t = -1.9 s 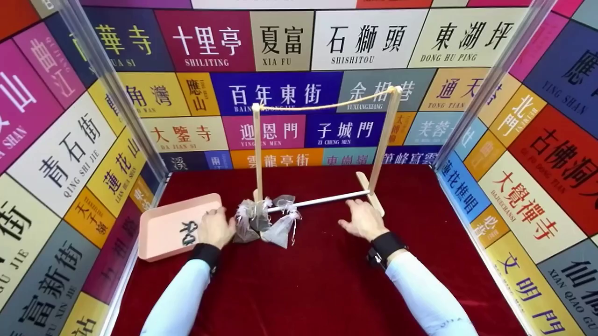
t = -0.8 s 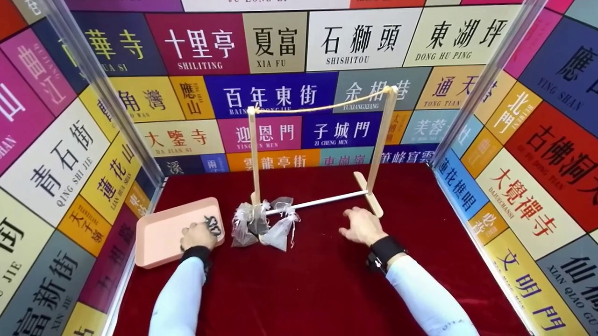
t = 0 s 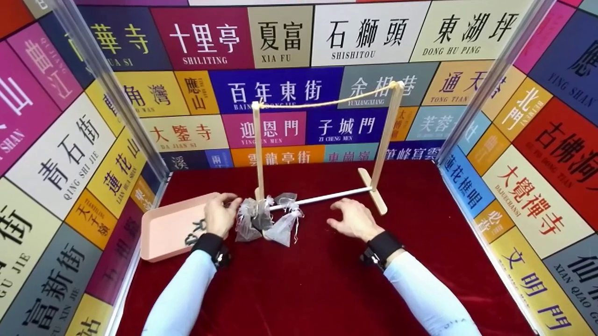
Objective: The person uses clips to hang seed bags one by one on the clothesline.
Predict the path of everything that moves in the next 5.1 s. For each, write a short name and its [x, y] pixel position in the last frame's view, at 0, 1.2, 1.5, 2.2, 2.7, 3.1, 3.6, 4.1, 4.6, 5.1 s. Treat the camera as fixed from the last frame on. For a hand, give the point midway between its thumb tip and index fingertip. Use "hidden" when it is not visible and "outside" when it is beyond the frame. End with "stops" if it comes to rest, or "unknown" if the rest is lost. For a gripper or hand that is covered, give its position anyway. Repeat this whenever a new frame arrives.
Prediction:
teal clip: hidden [294, 214] [303, 213] [318, 213] [318, 209] [315, 191] [312, 149] [296, 103] [288, 107] [289, 117]
pinkish mesh seed bag: [246, 225] [246, 225] [246, 225] [249, 228] [247, 225] [265, 213] [283, 159] [275, 136] stops
left hand: [245, 193] [310, 214] [295, 199] [256, 204] [250, 203] [278, 193] [291, 141] [280, 107] [282, 106] [281, 113]
right hand: [336, 210] [308, 216] [316, 210] [332, 210] [331, 207] [328, 189] [329, 148] [310, 103] [296, 104] [296, 114]

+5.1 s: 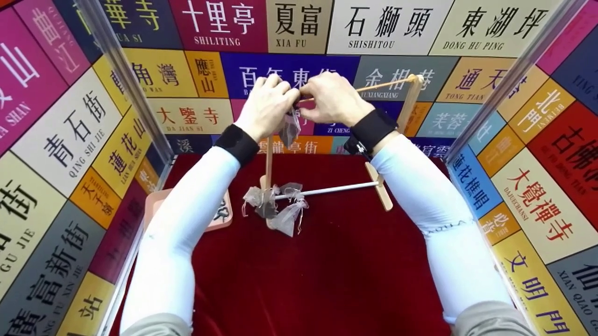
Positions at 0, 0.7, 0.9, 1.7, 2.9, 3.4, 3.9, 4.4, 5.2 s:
teal clip: [301, 105] [302, 119] stops
teal clip: hidden hidden hidden hidden hidden hidden [285, 192] [303, 195] [317, 203]
pinkish mesh seed bag: [290, 128] [300, 136] stops
dark mesh seed bag: [266, 208] [266, 208] [266, 208] [266, 208] [266, 208] [266, 208] [266, 208] [272, 207] [280, 206]
left hand: [295, 100] [262, 108] [250, 123] [215, 187] [209, 217] [238, 185] [286, 183] [305, 184] [288, 192]
right hand: [311, 103] [329, 139] [335, 148] [345, 174] [348, 194] [342, 193] [318, 194] [313, 200] [330, 207]

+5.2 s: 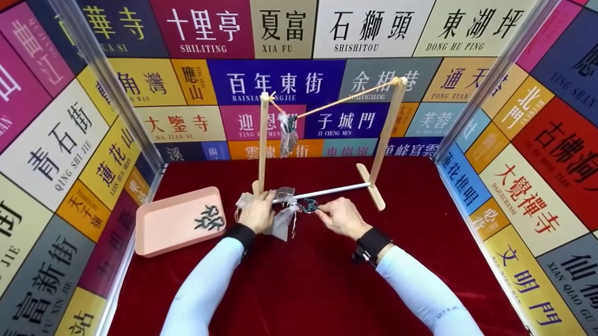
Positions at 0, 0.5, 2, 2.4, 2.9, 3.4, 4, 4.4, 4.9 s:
teal clip: [309, 206] [312, 208] [332, 113] [320, 110] [314, 119] [318, 125] [309, 127] stops
dark mesh seed bag: [272, 211] [274, 211] [304, 136] [304, 138] [305, 143] stops
left hand: [280, 196] [277, 202] [308, 108] [307, 109] [308, 115] [312, 121] [304, 133] [281, 158] [232, 188]
right hand: [323, 209] [326, 211] [350, 117] [340, 105] [332, 117] [334, 132] [347, 155] [350, 167] [357, 184]

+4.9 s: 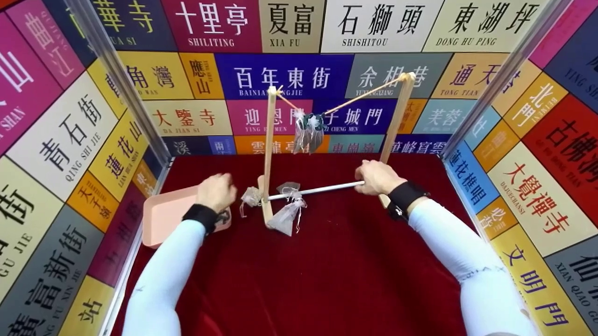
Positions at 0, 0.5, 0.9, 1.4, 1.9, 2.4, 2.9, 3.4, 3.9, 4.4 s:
teal clip: hidden [222, 215] [222, 215] [226, 215] [225, 207] [239, 188] [292, 195] [306, 198] [321, 195] [331, 198]
left hand: [237, 182] [225, 208] [226, 210] [230, 212] [230, 204] [248, 184] [295, 188] [310, 187] [302, 193] [307, 204]
right hand: [363, 180] [365, 190] [364, 196] [365, 202] [360, 201] [347, 198] [320, 196] [318, 199] [339, 200] [347, 201]

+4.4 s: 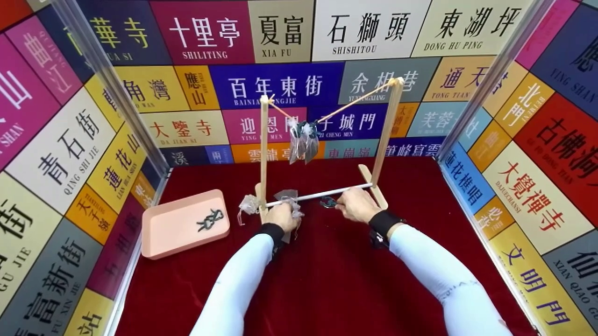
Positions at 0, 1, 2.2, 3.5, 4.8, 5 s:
teal clip: [328, 203] [337, 206] [345, 125] [331, 123] [324, 128] [324, 128]
pale gray mesh seed bag: [291, 227] [309, 207] [330, 143] [327, 148] stops
left hand: [304, 210] [312, 188] [329, 117] [327, 125] [238, 175] [220, 186]
right hand: [344, 205] [354, 207] [366, 131] [346, 121] [366, 169] [367, 172]

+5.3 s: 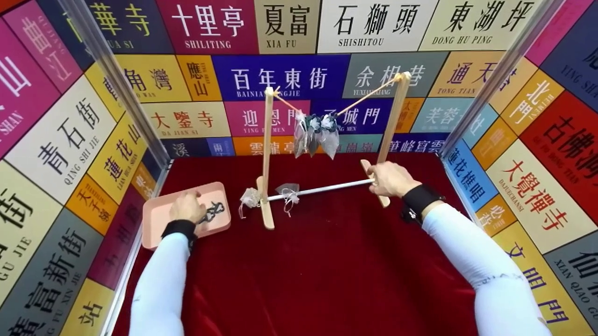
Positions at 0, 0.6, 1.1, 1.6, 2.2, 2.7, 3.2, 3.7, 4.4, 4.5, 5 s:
teal clip: [208, 216] hidden hidden [214, 202] [273, 184] [310, 188] [330, 193] [347, 201] [351, 199] stops
beige mesh seed bag: [250, 198] [250, 198] [250, 198] [250, 198] [250, 198] [250, 198] [250, 198] [250, 198] [267, 214] [282, 214] [348, 177]
left hand: [209, 195] [216, 215] [214, 217] [221, 196] [277, 174] [312, 178] [276, 180] [247, 192] [274, 189] [285, 190] [351, 153]
right hand: [376, 177] [372, 191] [371, 196] [369, 196] [342, 192] [321, 191] [343, 194] [363, 204] [367, 199] [369, 199] [374, 199]

